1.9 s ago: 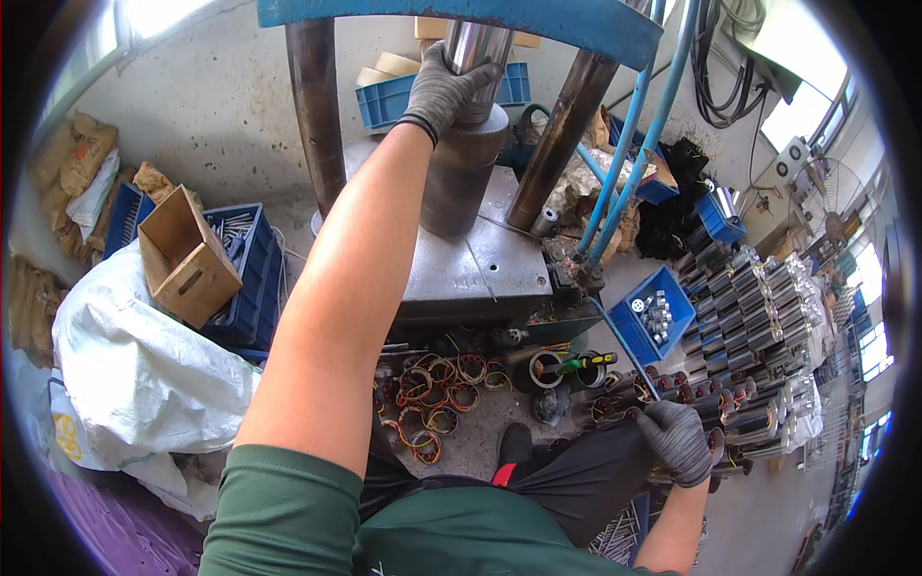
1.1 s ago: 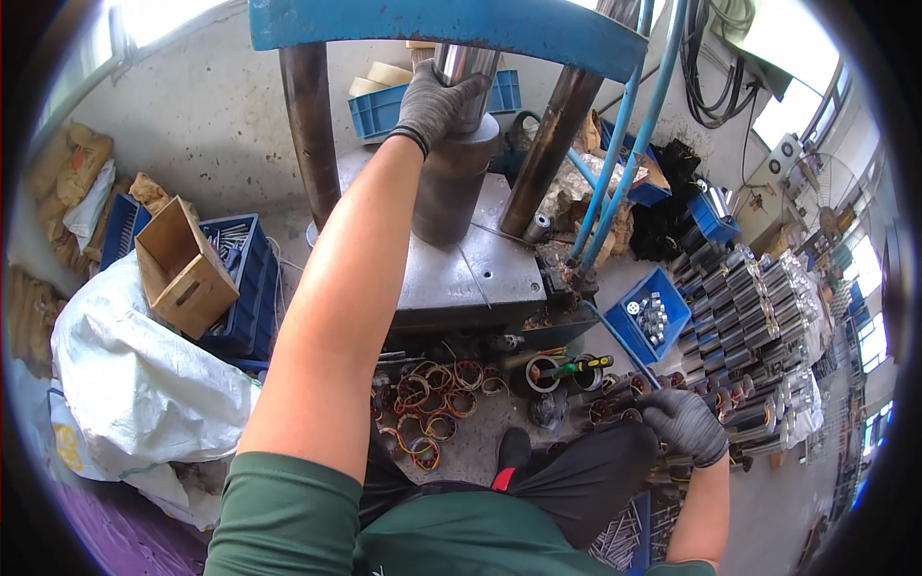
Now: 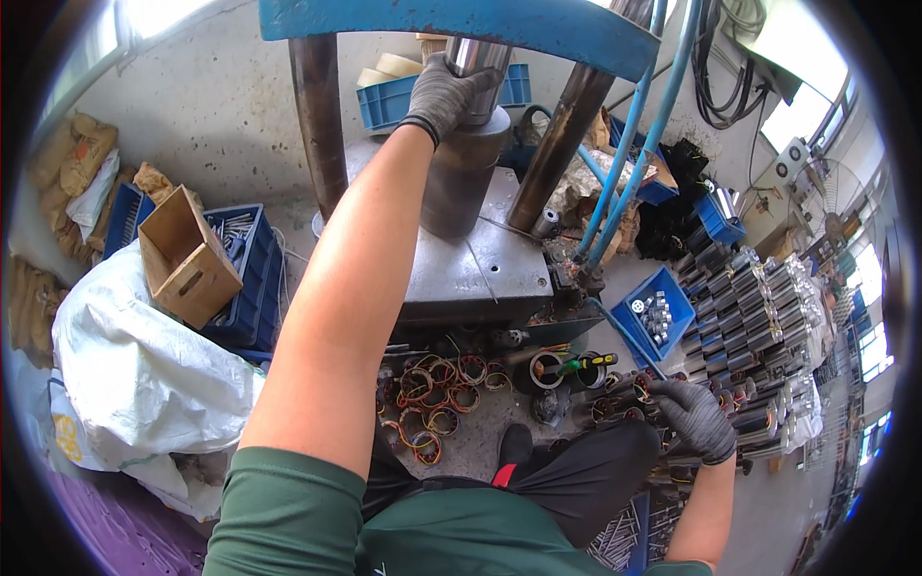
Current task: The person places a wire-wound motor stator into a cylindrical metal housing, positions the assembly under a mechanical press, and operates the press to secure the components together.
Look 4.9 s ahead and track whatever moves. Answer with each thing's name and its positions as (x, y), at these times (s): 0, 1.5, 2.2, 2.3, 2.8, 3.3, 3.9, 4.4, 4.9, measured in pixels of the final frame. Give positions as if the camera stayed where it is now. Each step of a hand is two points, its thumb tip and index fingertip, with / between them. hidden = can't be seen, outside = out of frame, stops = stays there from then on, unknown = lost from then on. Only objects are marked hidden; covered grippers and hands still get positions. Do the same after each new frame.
shiny steel motor housing: (477, 72) (470, 79) (398, 241) (395, 246) (382, 249) (372, 256) (392, 282) (403, 285) (386, 277)
grey metal press mandrel: hidden hidden hidden hidden hidden hidden (427, 318) (441, 333) (573, 241)
left hand: (501, 79)/(459, 67) (446, 80)/(429, 68) (380, 223)/(392, 226) (375, 225)/(386, 221) (344, 212)/(346, 216) (349, 208)/(343, 208) (403, 224)/(380, 222) (404, 219)/(384, 222) (363, 221)/(354, 229)
right hand: (659, 408)/(652, 396) (686, 173)/(708, 172) (588, 377)/(604, 339) (507, 360)/(524, 308) (378, 301)/(413, 245) (374, 310)/(426, 272) (400, 307)/(420, 294) (436, 346)/(462, 326) (582, 272)/(547, 249)

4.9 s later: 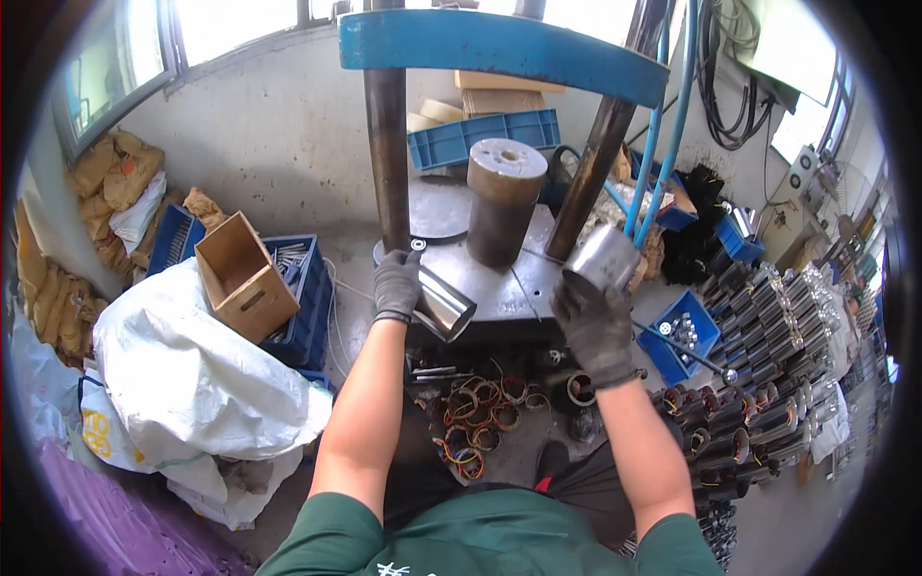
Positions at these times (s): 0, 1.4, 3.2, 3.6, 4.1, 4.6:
shiny steel motor housing: (438, 302) (512, 433) (646, 498) (646, 498) (646, 498) hidden
grey metal press mandrel: (602, 261) (518, 141) stops
black-handled scissors: hidden hidden (598, 555) (578, 559) hidden hidden
left hand: (419, 252)/(409, 259) (541, 444)/(551, 431) (482, 362)/(494, 353) (477, 368)/(487, 361) (471, 376)/(482, 372) (497, 329)/(506, 318)
right hand: (611, 287)/(581, 271) (525, 424)/(516, 427) (645, 503)/(648, 500) (564, 565)/(568, 561) (535, 559)/(541, 554) (622, 538)/(620, 539)

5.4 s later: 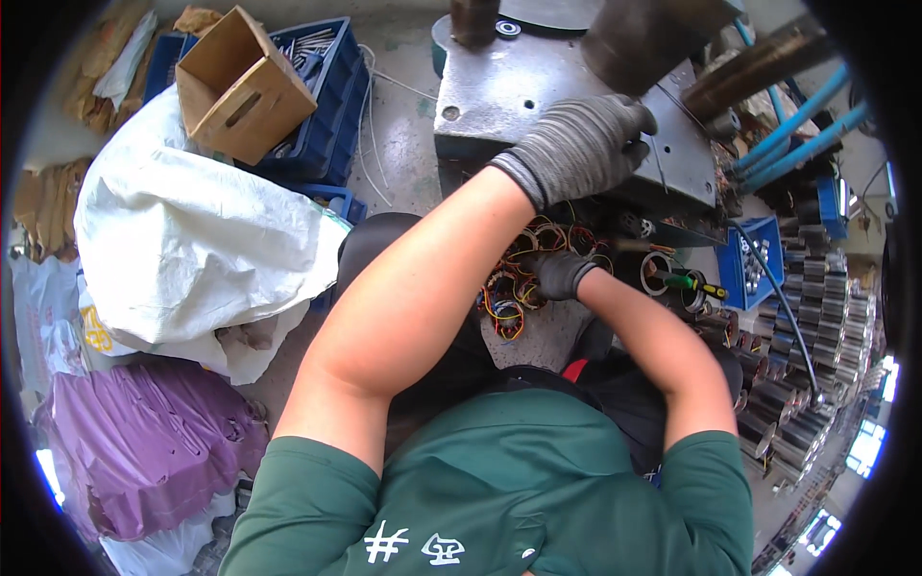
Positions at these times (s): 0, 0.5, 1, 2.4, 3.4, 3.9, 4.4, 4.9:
wire-wound stator with coloured leads: hidden hidden (679, 215) (679, 200) (681, 196) (705, 212) (723, 233) (697, 222)
left hand: (641, 148)/(646, 128) (634, 159)/(639, 138) (629, 161)/(659, 122) (667, 241)/(681, 144) (671, 242)/(690, 157) (670, 228)/(706, 175) (675, 262)/(713, 193) (674, 247)/(707, 222)
right hand: (539, 288)/(532, 269) (517, 271)/(521, 258) (725, 212)/(690, 206) (720, 195)/(685, 179) (722, 198)/(691, 185) (741, 207)/(692, 177) (777, 231)/(726, 182) (742, 206)/(689, 185)

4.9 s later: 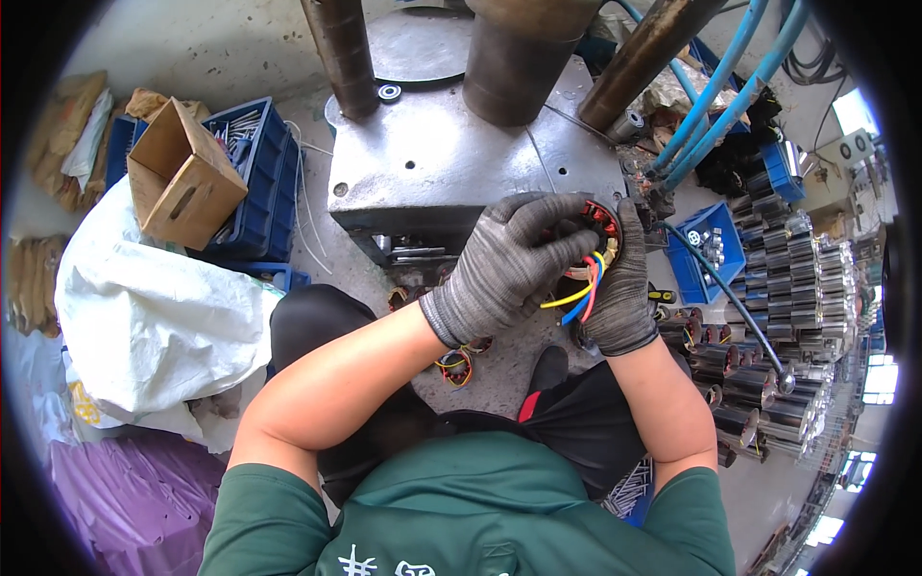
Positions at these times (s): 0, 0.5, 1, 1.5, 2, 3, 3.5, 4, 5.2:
wire-wound stator with coloured leads: (588, 238) (566, 245) (564, 250) (575, 238) (568, 238) outside outside outside hidden
left hand: (566, 269)/(590, 236) (561, 256)/(581, 229) (562, 250)/(555, 194) (561, 241)/(550, 175) (551, 286)/(568, 229) outside outside outside (354, 460)/(344, 453)
right hand: (641, 205)/(576, 202) (601, 226)/(556, 212) (594, 236)/(551, 211) (617, 206)/(558, 207) (609, 203)/(560, 205) (596, 176)/(560, 180) (603, 172)/(570, 175) (588, 180)/(560, 184) (598, 210)/(574, 194)

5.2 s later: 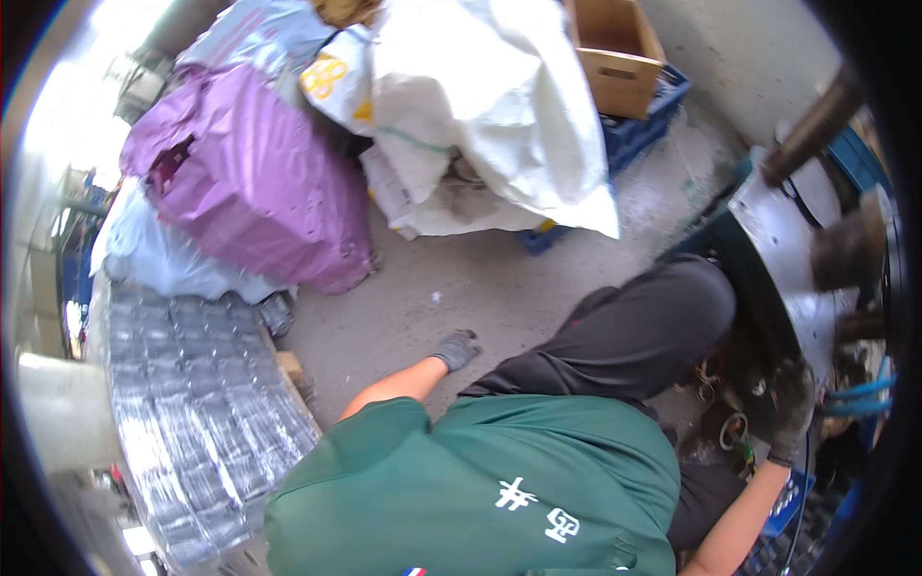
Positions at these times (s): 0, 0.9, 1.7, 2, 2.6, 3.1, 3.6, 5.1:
purple woven sack: (252, 173) (263, 191) (249, 175) (254, 179) (262, 185) stops
cylindrical metal housing: hidden hidden hidden hidden (149, 160) (492, 274) (524, 286) (524, 286)
crumpled wrapping paper: hidden hidden hidden hidden (160, 155) (505, 277) (545, 248) (559, 239)
left hand: (482, 350)/(478, 338) (256, 177)/(256, 183) (260, 133)/(258, 133) (229, 135)/(231, 138) (135, 159)/(126, 159) (487, 254)/(487, 250) (534, 232)/(531, 222) (221, 182)/(220, 166)
right hand: (799, 382)/(796, 360) (757, 376)/(757, 355) (756, 389)/(755, 377) (755, 382)/(753, 375) (743, 373)/(745, 360) (759, 359)/(763, 339) (560, 264)/(571, 204) (570, 222)/(560, 211)

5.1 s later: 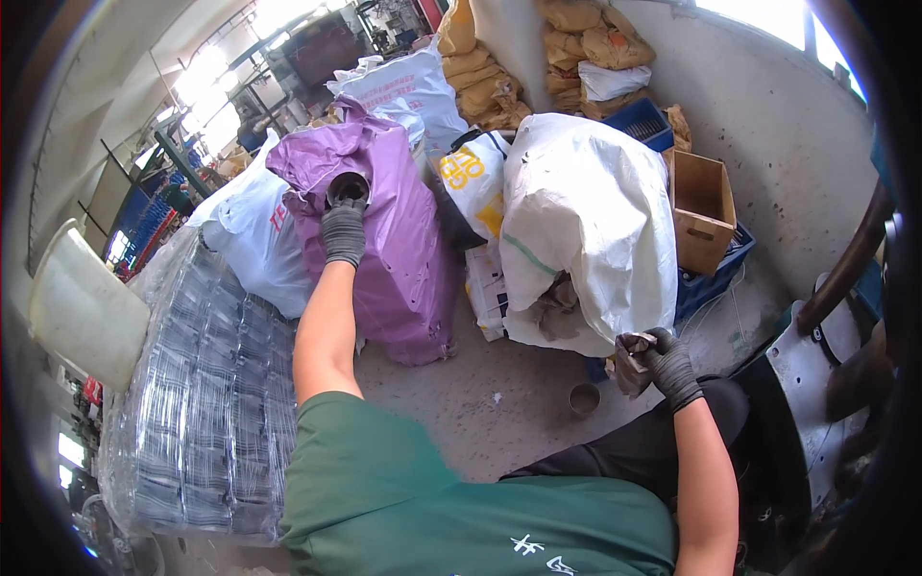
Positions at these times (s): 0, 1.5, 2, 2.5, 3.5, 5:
purple woven sack: (377, 238) (377, 238) (377, 238) (377, 238) (393, 218) (381, 235)
cylindrical metal housing: (347, 192) (557, 383) (562, 365) stops
crumpled wrapping paper: (632, 363) (653, 361) (644, 346) (671, 343) (690, 360) (667, 358)
crumpled wrapping paper: hidden (548, 375) (590, 328) hidden hidden hidden
left hand: (358, 212)/(361, 198) (542, 378)/(540, 376) (605, 341)/(609, 342) (567, 278)/(568, 263) (399, 191)/(390, 176) (568, 394)/(569, 394)
right hand: (645, 350)/(639, 339) (669, 352)/(665, 334) (671, 330)/(666, 328) (671, 326)/(670, 314) (702, 321)/(694, 328) (687, 323)/(680, 325)

